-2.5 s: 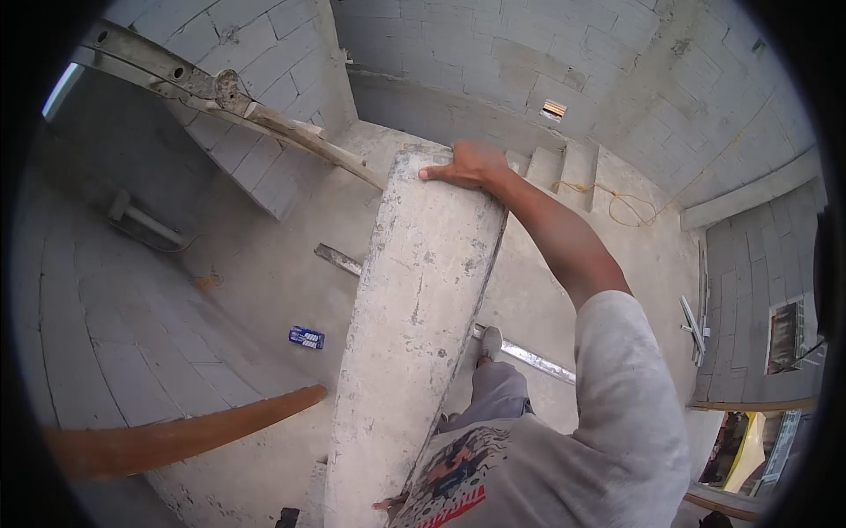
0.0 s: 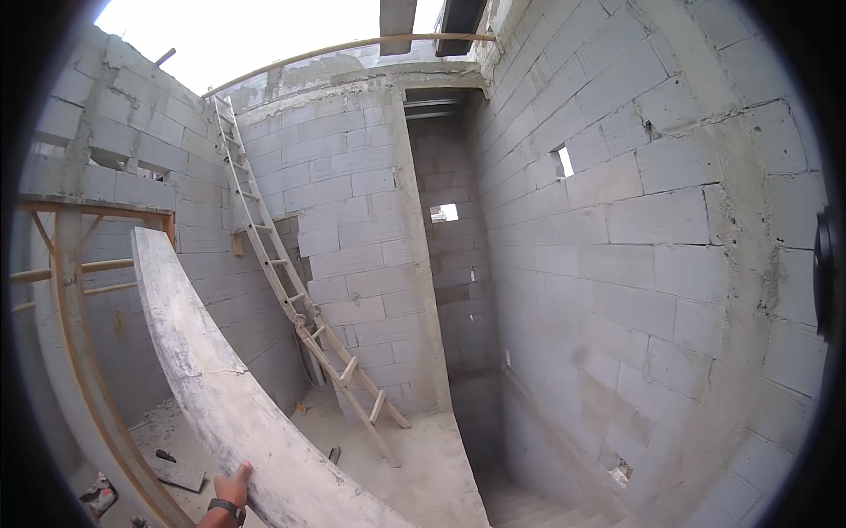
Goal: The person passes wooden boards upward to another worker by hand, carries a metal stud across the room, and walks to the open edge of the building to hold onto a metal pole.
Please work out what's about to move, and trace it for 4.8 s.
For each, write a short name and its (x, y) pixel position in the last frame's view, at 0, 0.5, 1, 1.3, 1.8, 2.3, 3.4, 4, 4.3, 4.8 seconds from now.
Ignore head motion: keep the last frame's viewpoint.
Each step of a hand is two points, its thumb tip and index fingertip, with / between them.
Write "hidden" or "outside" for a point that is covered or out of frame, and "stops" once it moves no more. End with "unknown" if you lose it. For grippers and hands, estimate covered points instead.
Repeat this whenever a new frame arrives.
pale cement-coated wooden board: hidden hidden (298, 146) (323, 78) (217, 58) (260, 36) hidden hidden hidden hidden

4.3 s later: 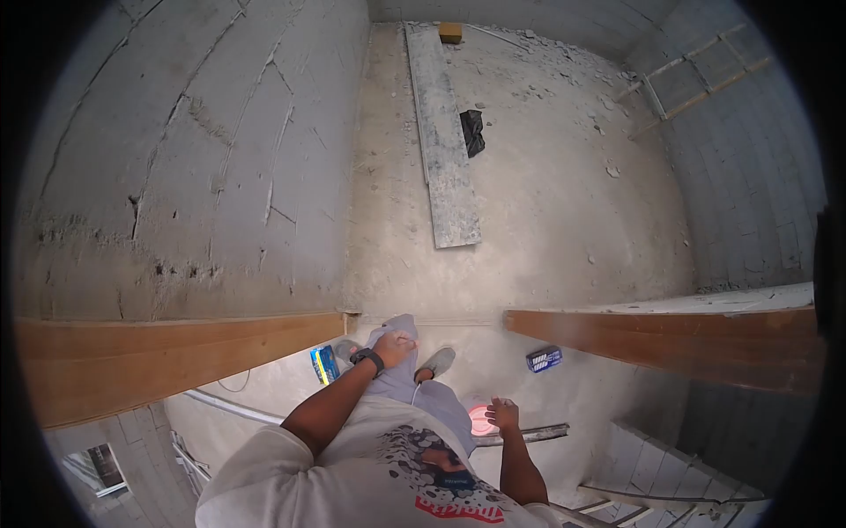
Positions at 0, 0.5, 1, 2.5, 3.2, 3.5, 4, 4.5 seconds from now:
gray mottled wooden board: (440, 125) (440, 125) (447, 145) (498, 195) (469, 168) (467, 171) (465, 195) (483, 203)
left hand: (415, 342)/(410, 342) (416, 293)/(408, 283) (424, 243)/(419, 238) (452, 164)/(465, 188) (436, 154)/(430, 183) (435, 169)/(427, 198) (439, 171)/(466, 196) (457, 192)/(491, 215)
right hand: (493, 396)/(492, 402) (468, 266)/(464, 275) (461, 228)/(458, 236) (563, 388)/(567, 381) (601, 324)/(582, 345) (598, 331)/(582, 358) (603, 409)/(598, 424) outside/(526, 523)

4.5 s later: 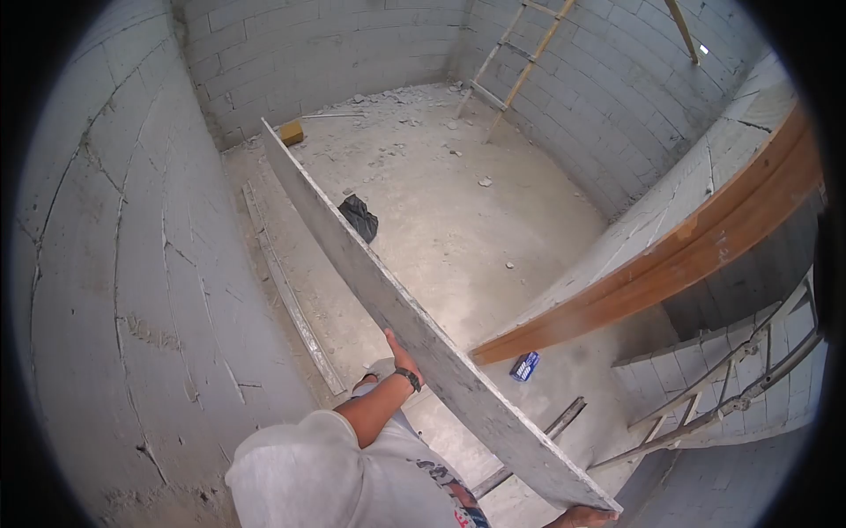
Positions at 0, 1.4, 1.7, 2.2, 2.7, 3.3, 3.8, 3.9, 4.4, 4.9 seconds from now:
gray mottled wooden board: (407, 323) outside outside hidden hidden hidden hidden hidden hidden hidden
left hand: (386, 331)/(419, 329) outside outside unknown
right hand: (605, 512)/(608, 497) outside outside unknown

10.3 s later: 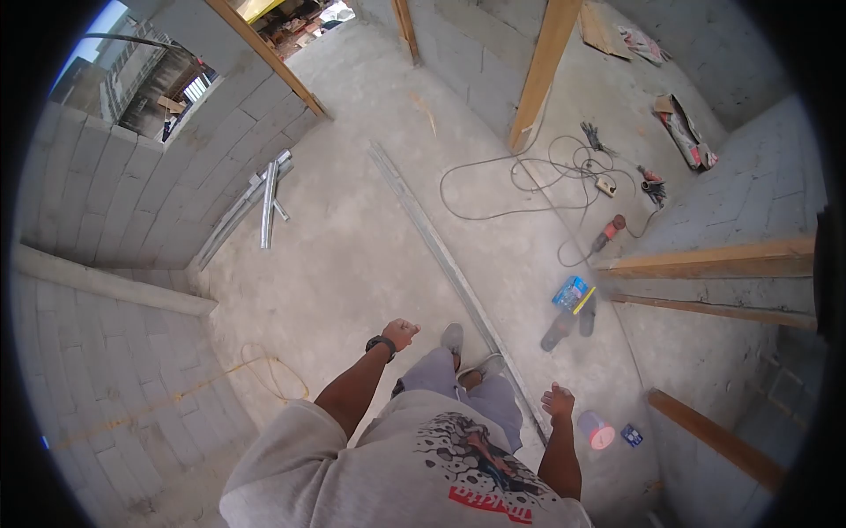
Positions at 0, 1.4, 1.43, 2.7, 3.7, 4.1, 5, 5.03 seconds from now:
long metal stud: (465, 293) (465, 293) (465, 293) (545, 398) (559, 343) (609, 351) (703, 353) (707, 350)
left hand: (419, 326)/(410, 330) (426, 333)/(416, 334) (429, 331)/(419, 331) (477, 297)/(473, 308) (406, 292)/(425, 300) (555, 356)/(544, 352) (691, 354)/(664, 356) (694, 353)/(669, 353)
right hand: (553, 382)/(550, 388) (523, 388)/(522, 393) (523, 387)/(525, 391) (567, 417)/(570, 409) (563, 371)/(567, 363) (642, 405)/(654, 396) (725, 339)/(712, 339) (728, 335)/(716, 335)

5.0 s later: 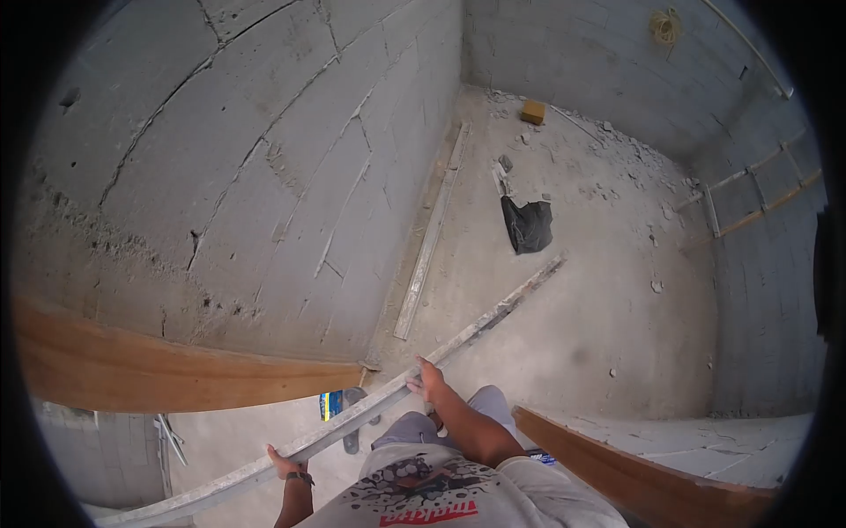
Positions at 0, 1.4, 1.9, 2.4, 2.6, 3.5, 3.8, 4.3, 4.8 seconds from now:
long metal stud: (364, 408) (435, 250) stops
left hand: (267, 444)/(282, 447) (451, 136)/(447, 152) (468, 165)/(468, 185) (473, 170)/(474, 188) (468, 180)/(470, 198) (431, 175)/(433, 193) (445, 179)/(448, 196) (452, 160)/(453, 177) (461, 191)/(466, 208)
right hand: (416, 355)/(418, 361) (547, 144)/(551, 153) (527, 116)/(528, 121) (499, 124)/(502, 129) (504, 132)/(507, 136) (481, 123)/(485, 128) (471, 111)/(474, 115) (478, 116)/(481, 118) (442, 130)/(446, 130)

